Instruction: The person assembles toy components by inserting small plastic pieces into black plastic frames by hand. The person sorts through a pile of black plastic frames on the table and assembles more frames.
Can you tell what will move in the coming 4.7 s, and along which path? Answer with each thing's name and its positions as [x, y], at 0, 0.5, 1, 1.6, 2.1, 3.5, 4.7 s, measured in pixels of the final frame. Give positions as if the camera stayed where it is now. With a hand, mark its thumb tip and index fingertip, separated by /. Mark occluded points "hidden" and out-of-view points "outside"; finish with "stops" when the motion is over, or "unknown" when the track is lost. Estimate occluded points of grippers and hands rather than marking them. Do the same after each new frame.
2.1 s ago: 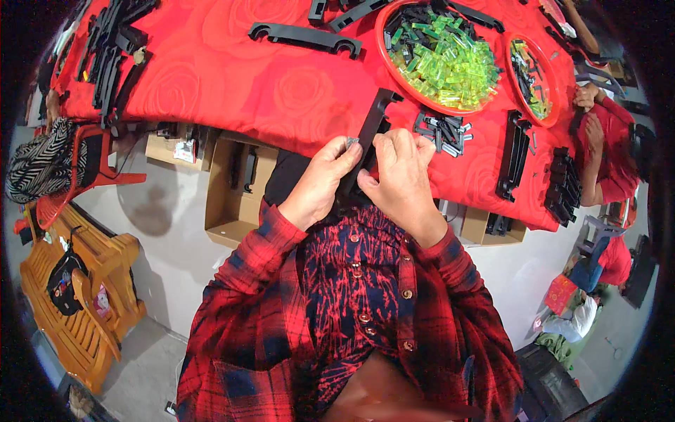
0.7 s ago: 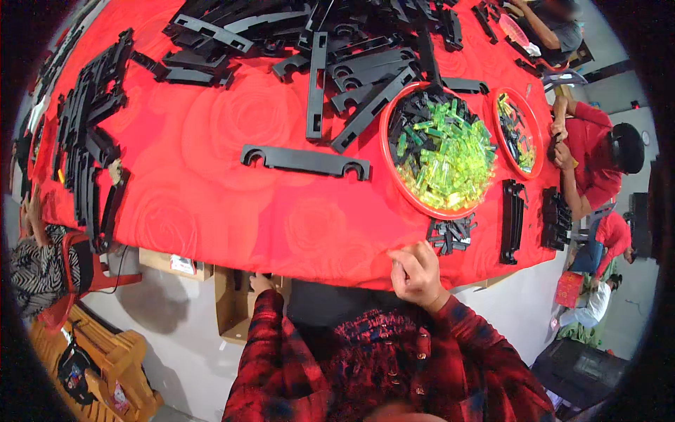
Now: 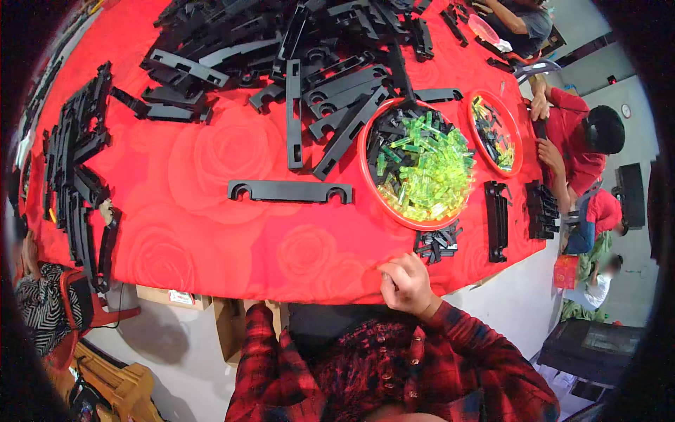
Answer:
pile of black plastic frames: [290, 42] [290, 42] [290, 42] [295, 21] [290, 29] [307, 32] [290, 26]
black slotted plastic frame: hidden hidden hidden [249, 2] [281, 15] [296, 23] [309, 18]
left hand: [267, 314]/[259, 310] [256, 333]/[256, 340] [258, 53]/[241, 42] [233, 21]/[199, 17] [260, 38]/[225, 13] [277, 46]/[260, 25] [289, 41]/[272, 19]
right hand: [389, 275]/[382, 268] [383, 274]/[380, 266] [382, 240]/[372, 227] [297, 4]/[301, 12] [317, 21]/[327, 17] [417, 43]/[418, 39] outside

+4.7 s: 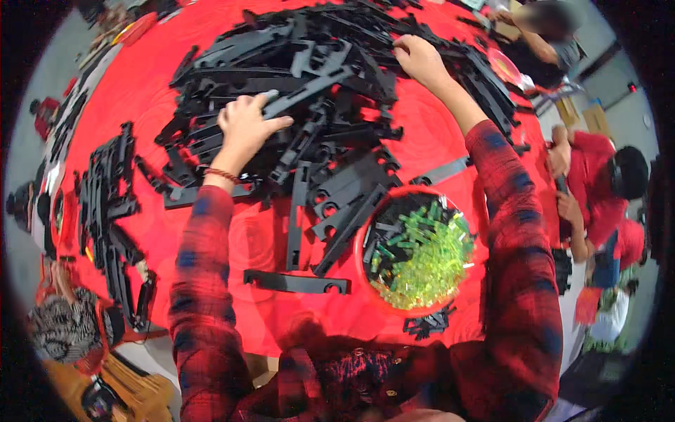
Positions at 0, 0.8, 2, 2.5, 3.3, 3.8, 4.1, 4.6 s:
pile of black plastic frames: [290, 100] [278, 97] [271, 131] [253, 155] [264, 154] [270, 151] [263, 174] [267, 231]
black slotted plastic frame: [306, 93] [283, 110] [283, 109] [255, 151] hidden hidden hidden hidden
left hand: [287, 123]/[270, 97] [263, 137]/[245, 111] [261, 127]/[252, 104] [245, 182]/[230, 171] [184, 162]/[151, 174] [202, 165]/[187, 155] [215, 183]/[201, 171] [222, 201]/[209, 178]
right hand: [396, 48]/[393, 45] [293, 78]/[302, 54] [426, 96]/[424, 92] [354, 146]/[337, 135] [251, 181]/[222, 138] [244, 175]/[227, 164] [257, 202]/[241, 202] [282, 233]/[255, 225]

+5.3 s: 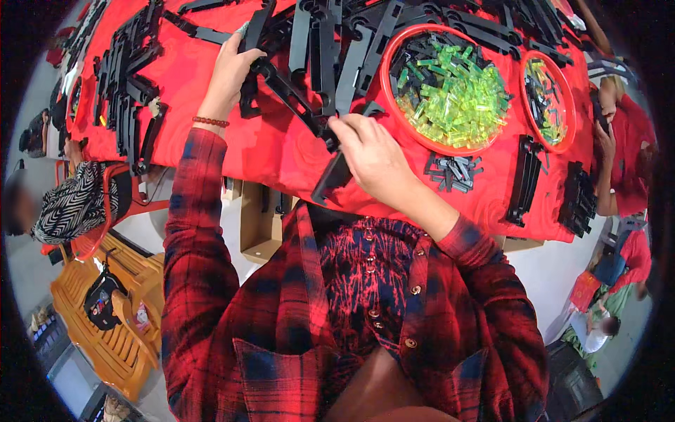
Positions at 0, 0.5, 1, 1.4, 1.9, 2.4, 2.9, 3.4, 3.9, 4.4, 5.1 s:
black plastic frame: [340, 167] [356, 171] [350, 160] [324, 136] [326, 140] [326, 140] [326, 140] [326, 140] [328, 130] [344, 146] [368, 182]
pile of black plastic frames: [316, 53] [316, 64] [318, 72] [296, 68] stops
left hand: [261, 51]/[255, 29] [270, 56]/[261, 42] [315, 131]/[293, 105] [286, 121]/[275, 107] [314, 162]/[309, 156] outside/[277, 421] [226, 407]/[241, 379] [194, 387]/[202, 363] [324, 152]/[307, 132] [335, 176]/[323, 163] [357, 209]/[344, 181]
right hand: [346, 147]/[337, 121] [367, 151]/[369, 127] [351, 154]/[370, 134] [323, 126]/[340, 113] [393, 191]/[388, 170] [544, 326]/[531, 300] [563, 318]/[558, 299] [551, 337]/[552, 317] [410, 178]/[402, 181] [385, 182]/[376, 183] [366, 185]/[369, 184]

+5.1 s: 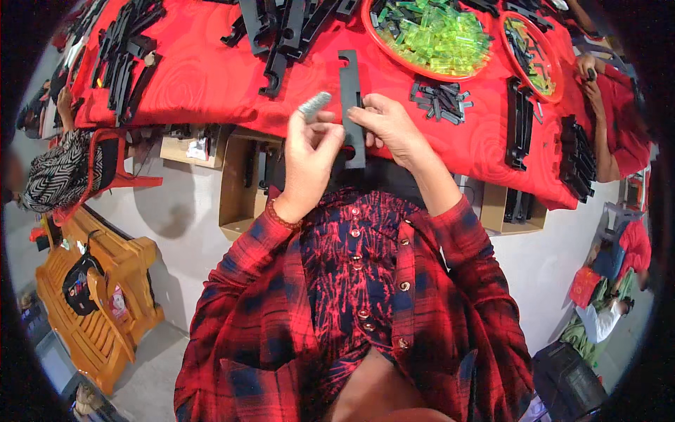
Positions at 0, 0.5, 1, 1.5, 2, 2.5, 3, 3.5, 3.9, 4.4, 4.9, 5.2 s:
black plastic frame: [352, 109] [383, 163] [370, 146] [376, 133] [359, 77] [361, 110] [358, 77] [368, 80] [372, 84] stops
small translucent green piece: hidden hidden hidden hidden hidden hidden hidden hidden [447, 40] [381, 65] [368, 77] [367, 82]
left hand: [339, 130]/[325, 101] [358, 183]/[384, 132] [343, 149]/[357, 118] [349, 136]/[370, 90] [359, 83]/[368, 77] [302, 48]/[374, 89] [347, 68]/[377, 82] [350, 66]/[377, 75] [355, 75]/[379, 71] [363, 77]/[385, 72] [358, 74]/[378, 71] [358, 75]/[378, 71]
right hand: [350, 110]/[354, 116] [389, 143]/[385, 167] [407, 132]/[380, 151] [409, 144]/[389, 127] [368, 147]/[378, 105] [411, 135]/[415, 101] [406, 108]/[403, 98] [453, 62]/[444, 48] [449, 43]/[447, 31] [390, 57]/[387, 51] [371, 66]/[374, 64] [371, 69]/[374, 70]

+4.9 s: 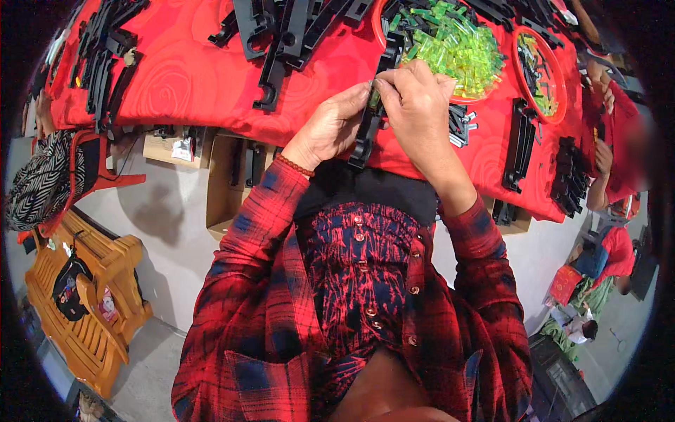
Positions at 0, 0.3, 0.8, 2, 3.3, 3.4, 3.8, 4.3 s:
right hand: [380, 85]/[383, 83] [379, 88]/[382, 90] [380, 95]/[384, 95] [370, 99]/[398, 86] [358, 112]/[367, 104] [359, 115]/[367, 107] [360, 115]/[365, 107] [373, 96]/[370, 98]

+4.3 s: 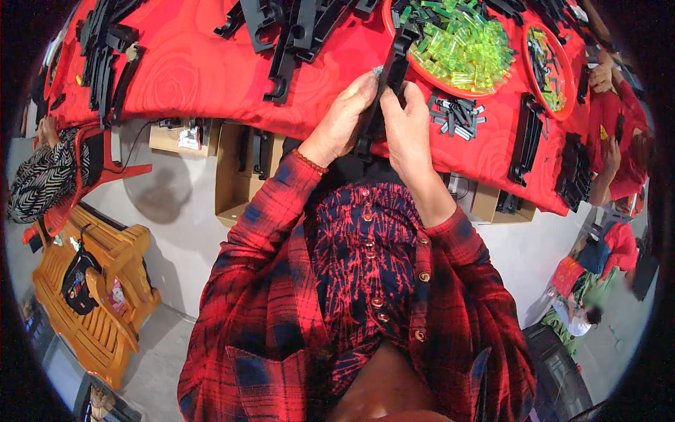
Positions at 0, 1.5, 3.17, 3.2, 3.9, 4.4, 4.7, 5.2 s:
black plastic frame: [384, 93] [374, 97] [385, 107] [385, 107] [382, 109] [383, 116] [365, 105] [369, 106]
small translucent green piece: hidden [374, 92] [384, 107] [384, 107] [374, 105] [367, 103] stops
left hand: [368, 78]/[390, 70] [365, 81]/[383, 81] [371, 90]/[395, 87] [372, 90]/[396, 87] [366, 104]/[380, 103] [367, 105]/[382, 105] [349, 87]/[377, 93] [376, 114]/[382, 99]
right hand: [384, 88]/[381, 89] [386, 107]/[380, 88] [395, 113]/[388, 98] [394, 112]/[388, 98] [376, 111]/[378, 114] [367, 126]/[366, 115] [424, 123]/[435, 108] [422, 98]/[433, 99]

